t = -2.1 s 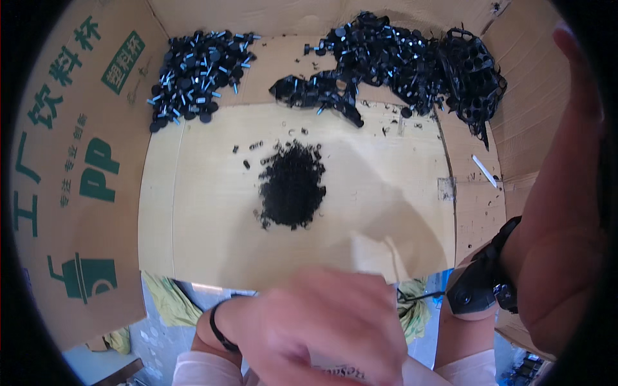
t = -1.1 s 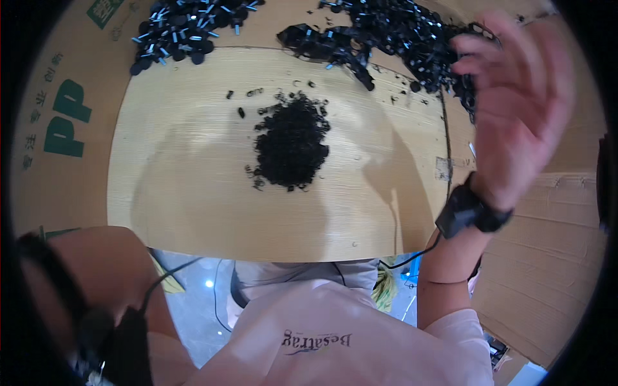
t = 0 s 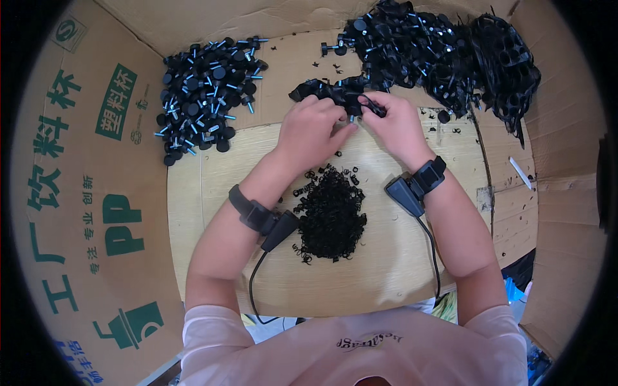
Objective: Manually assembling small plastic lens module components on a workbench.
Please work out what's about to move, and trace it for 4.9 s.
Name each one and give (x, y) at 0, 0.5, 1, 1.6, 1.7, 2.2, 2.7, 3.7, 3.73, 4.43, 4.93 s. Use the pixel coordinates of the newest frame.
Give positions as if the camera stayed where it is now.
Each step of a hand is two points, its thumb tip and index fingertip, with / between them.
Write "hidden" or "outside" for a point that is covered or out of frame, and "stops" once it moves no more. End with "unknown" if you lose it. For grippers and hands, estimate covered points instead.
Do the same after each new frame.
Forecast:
black perforated rubber sheet: (338, 93) (338, 92) (340, 92) (339, 100) (343, 105) stops
black rubber foot with metal stud: (353, 115) (351, 112) (347, 112) (326, 159) (332, 165) (338, 174) (337, 173) (334, 176) (334, 177) (340, 168) (339, 170)
left hand: (352, 131)/(342, 122) (349, 122)/(341, 123) (338, 119)/(337, 117) (318, 165)/(320, 152) (321, 173)/(325, 160) (329, 178)/(331, 162) (326, 177)/(330, 164) (324, 175)/(327, 165) (324, 175)/(327, 165) (332, 179)/(333, 163) (329, 172)/(331, 163)
right hand: (367, 113)/(364, 100) (363, 109)/(363, 99) (364, 105)/(365, 100) (375, 120)/(376, 105) (362, 149)/(355, 131) (342, 186)/(340, 158) (342, 184)/(339, 160) (340, 184)/(336, 167) (340, 184)/(336, 167) (346, 177)/(343, 155) (345, 179)/(343, 158)

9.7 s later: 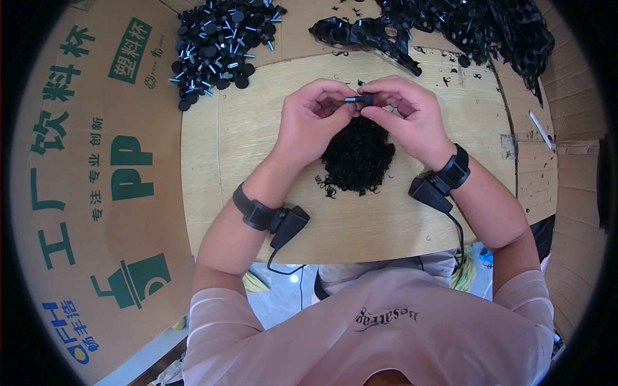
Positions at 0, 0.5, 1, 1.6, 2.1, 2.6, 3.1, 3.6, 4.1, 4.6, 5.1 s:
black rubber foot with metal stud: (362, 99) (363, 102) (361, 100) (361, 98) (367, 93) (359, 114) (370, 107) (375, 92) (368, 101) (372, 98) (375, 95)
thin black rubber strand: hidden hidden (338, 96) (337, 96) (338, 90) (326, 87) (315, 84) (304, 81) (337, 102) (327, 96) (350, 91)
left hand: (352, 106)/(354, 93) (348, 106)/(354, 93) (337, 99)/(341, 85) (326, 90)/(316, 85) (324, 86)/(314, 82) (343, 102)/(355, 96) (365, 119)/(348, 96) (254, 59)/(257, 57) (364, 117)/(350, 74) (315, 73)/(316, 99) (361, 110)/(365, 89)
right hand: (365, 111)/(363, 90) (370, 112)/(362, 90) (362, 113)/(360, 92) (363, 110)/(360, 90) (379, 91)/(369, 82) (361, 123)/(364, 106) (372, 118)/(371, 99) (374, 106)/(376, 84) (370, 112)/(369, 92) (372, 111)/(371, 92) (377, 104)/(369, 84)

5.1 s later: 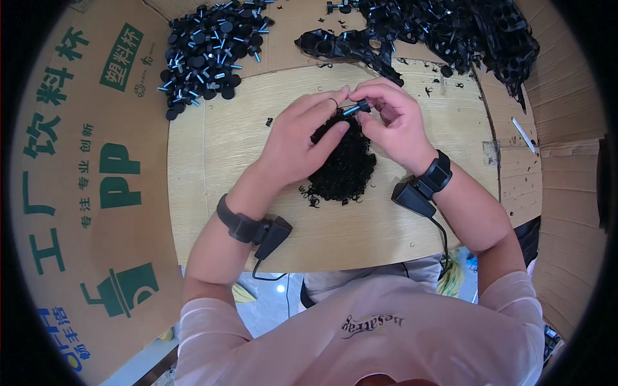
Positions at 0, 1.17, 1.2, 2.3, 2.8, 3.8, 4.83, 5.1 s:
black rubber foot with metal stud: (358, 107) (373, 82) (374, 81) (345, 118) (191, 80) hidden hidden hidden
black rubber foot with metal stud: hidden hidden hidden hidden hidden hidden (392, 41) outside
thin black rubber strand: (334, 103) (326, 123) (325, 122) hidden hidden hidden hidden hidden
left hand: (344, 122)/(348, 102) (327, 133)/(338, 130) (326, 133)/(336, 130) (335, 117)/(336, 120) (194, 77)/(199, 84) outside (393, 37)/(388, 29) outside
right hand: (360, 116)/(353, 97) (372, 88)/(369, 73) (372, 88)/(369, 73) (351, 132)/(345, 106) (356, 214)/(341, 189) (253, 281)/(234, 310) (284, 281)/(255, 293) (283, 296)/(270, 307)

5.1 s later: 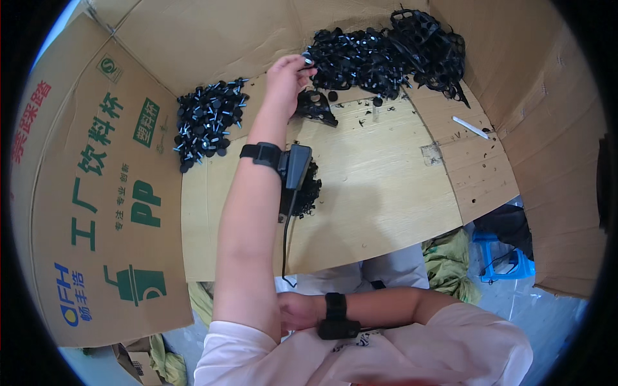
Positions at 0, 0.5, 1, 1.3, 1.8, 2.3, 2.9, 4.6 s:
black rubber foot with metal stud: (307, 63) (283, 157) (283, 160) (286, 155) (286, 158) stops
left hand: (307, 62)/(308, 61) (285, 166)/(274, 140) (284, 167)/(275, 150) (285, 168)/(278, 153) (275, 163)/(278, 156) (276, 163)/(277, 157) (280, 165)/(278, 155) (278, 166)/(280, 161)
right hand: (261, 296)/(251, 305) (300, 153)/(293, 147) (289, 163)/(279, 145) (292, 161)/(285, 145) (291, 167)/(284, 150) stops

